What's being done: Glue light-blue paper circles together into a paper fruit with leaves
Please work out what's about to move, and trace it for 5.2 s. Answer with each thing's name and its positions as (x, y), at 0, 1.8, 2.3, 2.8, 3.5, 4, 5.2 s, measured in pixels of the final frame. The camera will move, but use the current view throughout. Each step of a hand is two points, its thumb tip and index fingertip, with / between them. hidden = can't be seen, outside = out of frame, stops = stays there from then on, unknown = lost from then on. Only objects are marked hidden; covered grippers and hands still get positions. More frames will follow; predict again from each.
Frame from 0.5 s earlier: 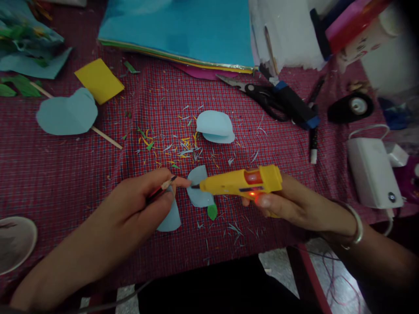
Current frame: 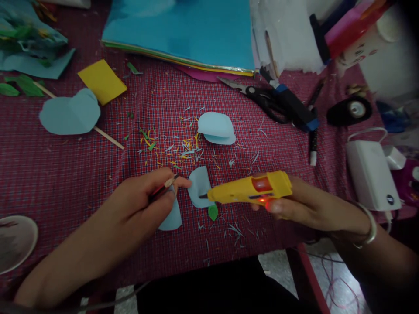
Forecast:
yellow hot glue gun: (253, 189) (297, 166) stops
red pencil: (161, 190) hidden (187, 158) (187, 157) (190, 160) (190, 159) (148, 141)
light-blue paper fruit with green leaf: (200, 188) (210, 187) (210, 187) (210, 185) (204, 187) (203, 187) (198, 190)
light-blue paper circle: (172, 216) hidden (201, 191) (199, 190) (200, 188) (200, 189) (196, 190)
light-blue paper circle: (215, 125) (215, 125) (215, 125) (215, 125) (215, 125) (215, 125) (204, 108)
right hand: (261, 205)/(250, 205) (304, 185)/(313, 166) (236, 212)/(217, 205) (229, 215)/(209, 204) (225, 215)/(208, 201) (225, 216)/(208, 201) (217, 124)/(217, 131)

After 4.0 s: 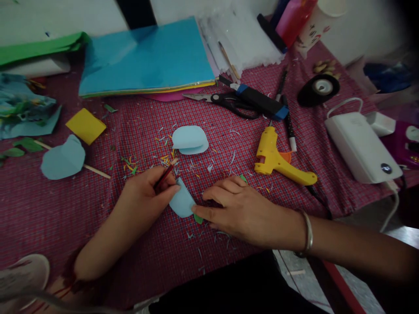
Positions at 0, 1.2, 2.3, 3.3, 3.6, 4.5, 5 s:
yellow hot glue gun: (274, 159) (274, 159) (265, 156) (229, 182) (235, 193) (233, 181) (227, 185)
red pencil: (164, 176) (118, 171) (103, 219) (189, 266) stops
light-blue paper circle: (189, 137) (167, 130) (146, 210) hidden hidden hidden hidden
left hand: (179, 187)/(174, 191) (144, 168)/(157, 181) (154, 212)/(156, 213) (176, 260)/(196, 252) (178, 257)/(197, 252) (158, 253)/(170, 256) (159, 252)/(170, 254)
right hand: (211, 222)/(193, 211) (175, 142)/(181, 147) (259, 179)/(257, 157) (222, 201)/(218, 199) (228, 209)/(230, 213) (228, 197)/(235, 201) (223, 204)/(226, 205)

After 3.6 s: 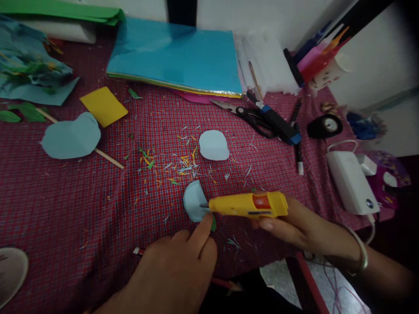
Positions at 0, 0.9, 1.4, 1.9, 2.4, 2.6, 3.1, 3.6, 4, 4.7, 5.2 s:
yellow hot glue gun: (251, 205) (250, 193) (243, 196) (237, 192) (234, 195) (236, 191) (231, 194) (284, 176) stops
red pencil: (217, 282) (217, 282) (217, 282) (217, 282) (217, 282) (217, 282) (217, 282) (131, 208) (158, 186) (184, 190) (184, 189)
light-blue paper fruit with green leaf: (196, 201) (196, 202) (197, 201) (196, 201) (195, 200) (196, 201) (195, 200) (212, 198) stops
light-blue paper circle: hidden hidden hidden hidden hidden hidden hidden (171, 222) (194, 204) (203, 207) (201, 204)
left hand: (187, 265)/(202, 260) (163, 257)/(171, 262) (164, 257)/(172, 260) (166, 260)/(169, 266) (173, 260)/(170, 265) (175, 261)/(171, 267) (175, 258)/(173, 268) (169, 211)/(163, 213) (184, 201)/(176, 207) (200, 197)/(186, 212) (197, 197)/(186, 210)
right hand: (255, 221)/(250, 225) (257, 210)/(256, 213) (250, 216)/(246, 216) (245, 212)/(241, 211) (244, 215)/(245, 215) (241, 211)/(242, 212) (241, 211)/(240, 212) (284, 192)/(287, 172) (288, 202)/(289, 187) (232, 220)/(216, 214) (228, 221)/(210, 217)

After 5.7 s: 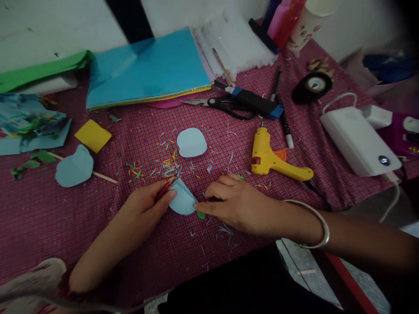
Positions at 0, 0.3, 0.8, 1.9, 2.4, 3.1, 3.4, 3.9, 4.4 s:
yellow hot glue gun: (270, 159) (270, 159) (270, 159) (270, 159) (270, 159) (270, 159) (264, 156) (222, 192) (221, 196)
red pencil: (164, 188) (160, 186) (162, 183) (124, 222) (103, 217) (94, 228) (184, 244) stops
light-blue paper fruit with green leaf: (185, 194) (184, 197) (185, 196) (176, 214) (176, 214) (176, 214) (183, 198) stops
light-blue paper circle: (191, 143) (191, 143) (191, 143) (177, 171) (172, 213) (136, 225) hidden hidden hidden
left hand: (180, 192)/(175, 203) (177, 190)/(169, 198) (178, 187)/(167, 194) (145, 183)/(163, 182) (158, 211)/(158, 211) (142, 213)/(144, 210) (167, 241)/(197, 210) (154, 237)/(184, 215) (162, 237)/(186, 220)
right hand: (210, 212)/(197, 209) (208, 213)/(195, 208) (209, 214)/(195, 208) (188, 173)/(179, 177) (172, 200)/(170, 206) (277, 169)/(278, 140) (272, 168)/(268, 147) (231, 213)/(220, 206) (228, 210)/(220, 203)

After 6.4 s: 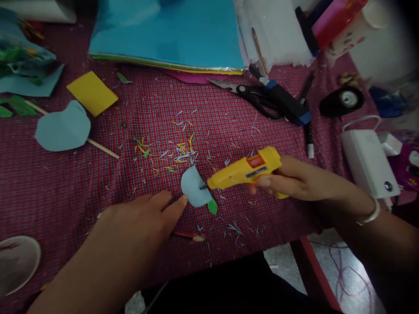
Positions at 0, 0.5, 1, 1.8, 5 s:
yellow hot glue gun: (247, 171) (244, 167) (228, 173) (228, 175) (285, 156)
right hand: (254, 180)/(252, 192) (252, 182)/(247, 193) (236, 187)/(238, 195) (232, 194)/(225, 187) (224, 197)/(208, 193)

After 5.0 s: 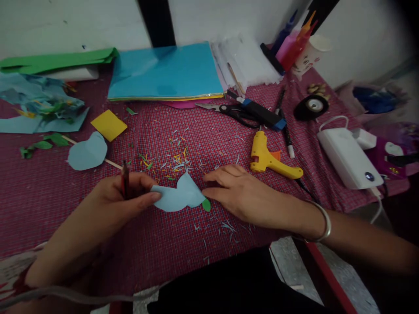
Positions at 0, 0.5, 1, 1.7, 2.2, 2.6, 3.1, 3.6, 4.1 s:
red pencil: hidden (158, 179) (157, 171) (162, 170) (163, 172) (166, 172) (168, 171) (170, 170) (170, 173)
light-blue paper circle: hidden (183, 200) (185, 193) (186, 193) (185, 193) (187, 192) (187, 192) (187, 192) (188, 197)
right hand: (215, 197)/(202, 195) (214, 196)/(205, 197) (214, 198)/(205, 200) (213, 199)/(205, 201) (213, 203)/(197, 203) (211, 204)/(199, 204) (210, 205)/(200, 205) (212, 204)/(197, 201) (202, 203)/(186, 189)

